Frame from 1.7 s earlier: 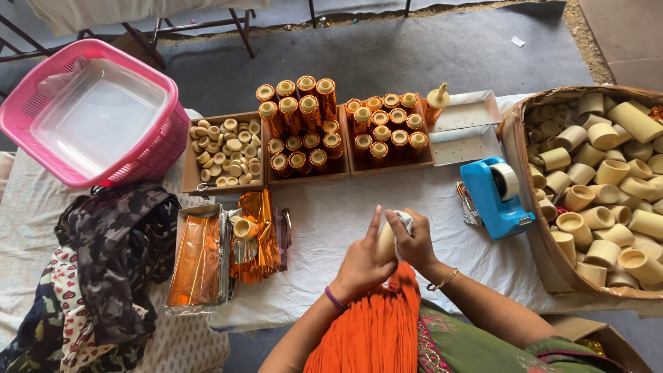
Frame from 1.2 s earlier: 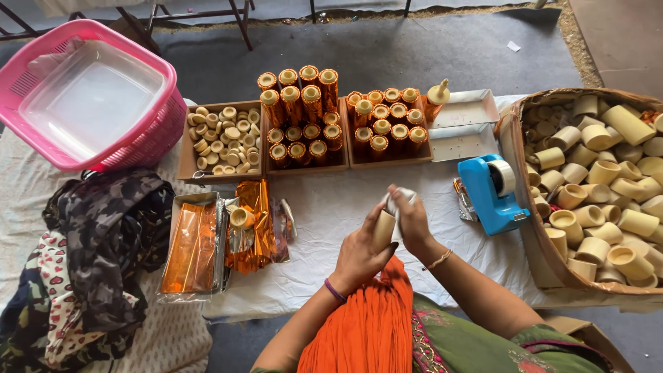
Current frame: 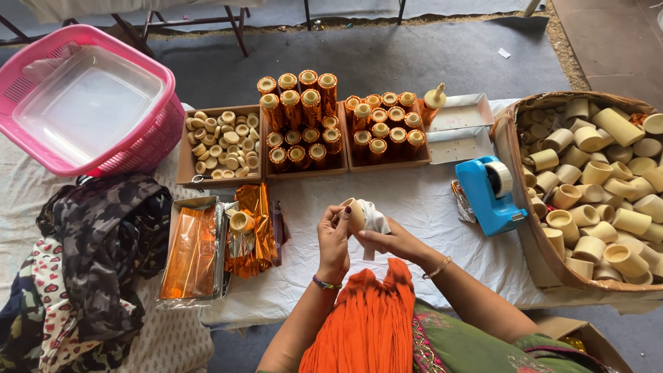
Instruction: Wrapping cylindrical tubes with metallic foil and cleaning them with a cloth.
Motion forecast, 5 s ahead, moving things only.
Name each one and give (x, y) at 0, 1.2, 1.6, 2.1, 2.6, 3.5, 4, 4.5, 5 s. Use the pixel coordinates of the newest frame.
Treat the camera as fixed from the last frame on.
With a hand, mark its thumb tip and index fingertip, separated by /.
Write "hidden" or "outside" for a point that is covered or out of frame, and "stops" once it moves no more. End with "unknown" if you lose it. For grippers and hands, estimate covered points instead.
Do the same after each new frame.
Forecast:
beige cardboard tube: (355, 216) (364, 219) (372, 216) (377, 223) (369, 211) (415, 248) (387, 220) (410, 233) (399, 239)
white wiping cloth: (374, 221) (386, 230) (387, 227) (391, 224) (392, 225) (421, 241) (402, 230) (423, 233) (414, 239)
left hand: (346, 209)/(349, 210) (358, 211)/(357, 214) (362, 214)/(365, 216) (379, 225)/(374, 231) (383, 220)/(369, 199) (422, 240)/(411, 234) (376, 199)/(375, 209) (402, 209)/(397, 217) (389, 218)/(385, 223)
right hand: (362, 235)/(360, 223) (361, 248)/(369, 215) (372, 237)/(378, 203) (374, 250)/(367, 202) (381, 235)/(381, 201) (417, 266)/(406, 260) (402, 239)/(399, 211) (408, 258)/(417, 201) (403, 256)/(406, 222)

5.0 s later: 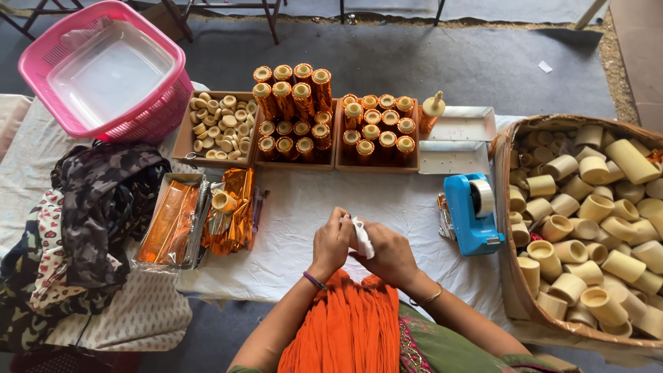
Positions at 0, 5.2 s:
beige cardboard tube: (352, 236) (360, 195)
white wiping cloth: (363, 238) (382, 199)
left hand: (348, 215)/(347, 220) (401, 330)/(419, 313)
right hand: (350, 252)/(357, 220) (361, 215)/(366, 194)

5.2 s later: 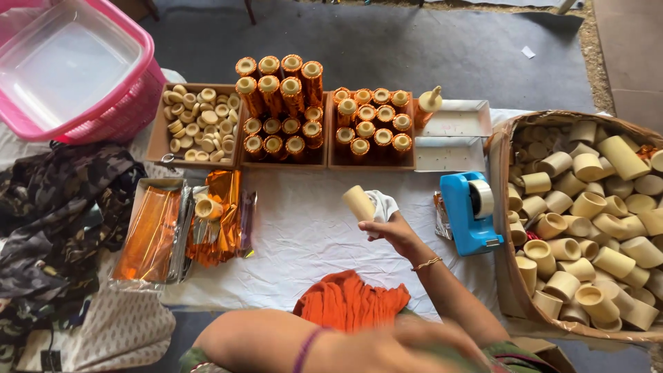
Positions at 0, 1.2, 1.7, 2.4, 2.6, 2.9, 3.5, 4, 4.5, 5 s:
beige cardboard tube: (359, 204) (362, 220) (384, 234) (378, 216) (370, 222) (358, 227) (372, 228) (353, 225) stops
white wiping cloth: (382, 207) (381, 226) (388, 211) (394, 201) (383, 216) (392, 210) (400, 207) (395, 224) (391, 219) (390, 226)
left hand: outside/(450, 364) (354, 224)/(357, 221) (372, 234)/(374, 230) (374, 231)/(365, 222) (384, 240)/(367, 222) (363, 226)/(335, 186) (379, 257)/(373, 225) (346, 231)/(340, 220) (345, 228)/(338, 219) (339, 223)/(337, 215)
right hand: (362, 226)/(365, 202) (361, 245)/(364, 206) (385, 243)/(365, 227) (414, 196)/(379, 200) (398, 204)/(369, 213) (380, 213)/(386, 204) (386, 197)/(382, 204) (378, 224)/(383, 206) (371, 222)/(379, 208) (374, 227)/(380, 212)

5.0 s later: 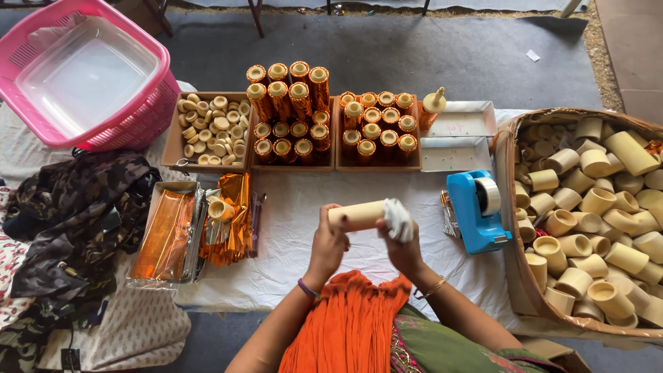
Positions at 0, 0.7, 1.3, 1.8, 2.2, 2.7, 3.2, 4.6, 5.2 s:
beige cardboard tube: (358, 217) (365, 218) (368, 217) (369, 216) (374, 218) (380, 217) (376, 219) (367, 218) (378, 222)
white wiping cloth: (398, 221) (402, 212) (407, 212) (406, 213) (409, 204) (414, 203) (413, 202) (405, 212) (414, 205)
left hand: (346, 216)/(344, 210) (355, 225)/(348, 208) (343, 222)/(353, 221) (355, 222)/(358, 215) (373, 234)/(362, 210) (378, 233)/(367, 210) (379, 237)/(367, 212) (365, 224)/(356, 214) (381, 237)/(371, 212)
right hand: (381, 221)/(387, 207) (389, 210)/(388, 204) (386, 213)/(394, 205) (387, 213)/(393, 206) (395, 204)/(393, 200) (399, 203)/(396, 201) (391, 204)/(396, 205) (380, 219)/(390, 209) (388, 209)/(397, 208)

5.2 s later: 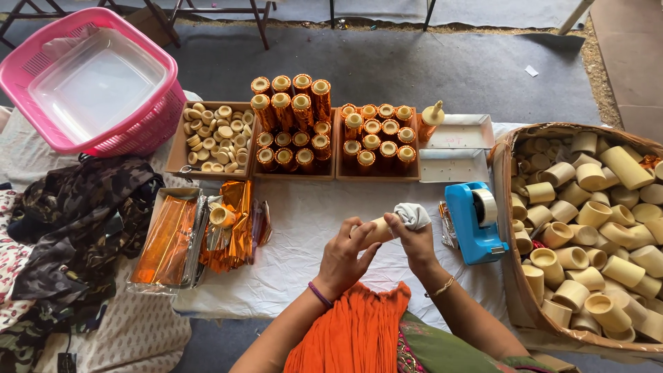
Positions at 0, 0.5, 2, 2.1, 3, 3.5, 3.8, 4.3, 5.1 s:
beige cardboard tube: (377, 231) (368, 235) (349, 240) (350, 240) (357, 233) (349, 214) (333, 213) (339, 213) (352, 225)
white wiping cloth: (412, 216) (408, 208) (376, 230) (377, 227) (381, 205) (361, 199) (353, 227) (354, 216) (366, 232)
left hand: (379, 246)/(370, 221) (357, 232)/(369, 232) (347, 234)/(355, 246) (356, 238)/(357, 243) (364, 240)/(357, 224) (348, 220)/(344, 203) (328, 208)/(321, 190) (339, 211)/(336, 208) (351, 225)/(353, 224)
right hand: (387, 218)/(396, 218) (389, 211)/(390, 209) (367, 244)/(370, 228) (369, 237)/(369, 226) (382, 209)/(377, 202) (361, 219)/(354, 205) (350, 247)/(351, 215) (347, 252)/(350, 213) (358, 256)/(362, 217)

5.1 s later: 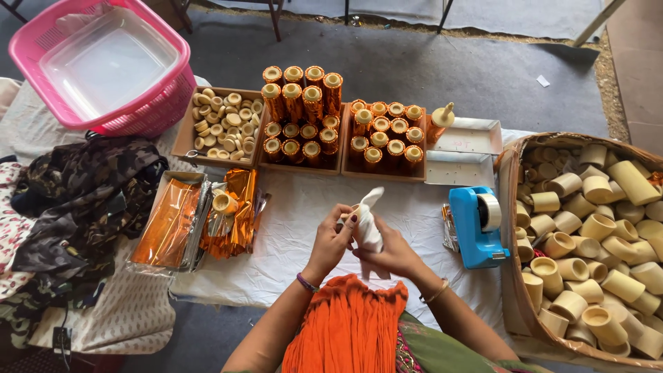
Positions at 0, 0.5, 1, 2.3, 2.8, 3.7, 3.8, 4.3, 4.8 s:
beige cardboard tube: (355, 218) (368, 235) (369, 234) (331, 242) (338, 226) (335, 218) (334, 217) (342, 222) (337, 226)
white wiping cloth: (369, 226) (382, 237) (385, 231) (347, 206) (370, 212) (373, 208) (372, 207) (375, 219) (372, 222)
left hand: (355, 217)/(356, 216) (358, 228)/(361, 227) (357, 229)/(363, 226) (333, 222)/(334, 200) (331, 227)/(329, 212) (331, 218)/(321, 207) (328, 219)/(318, 206) (339, 226)/(330, 208) (330, 232)/(321, 212)
right hand: (359, 249)/(365, 211) (369, 258)/(367, 228) (376, 246)/(366, 239) (339, 225)/(347, 204) (365, 210)/(359, 220) (366, 209)/(364, 219) (366, 209)/(363, 218) (370, 210)/(366, 220) (368, 216)/(363, 225)

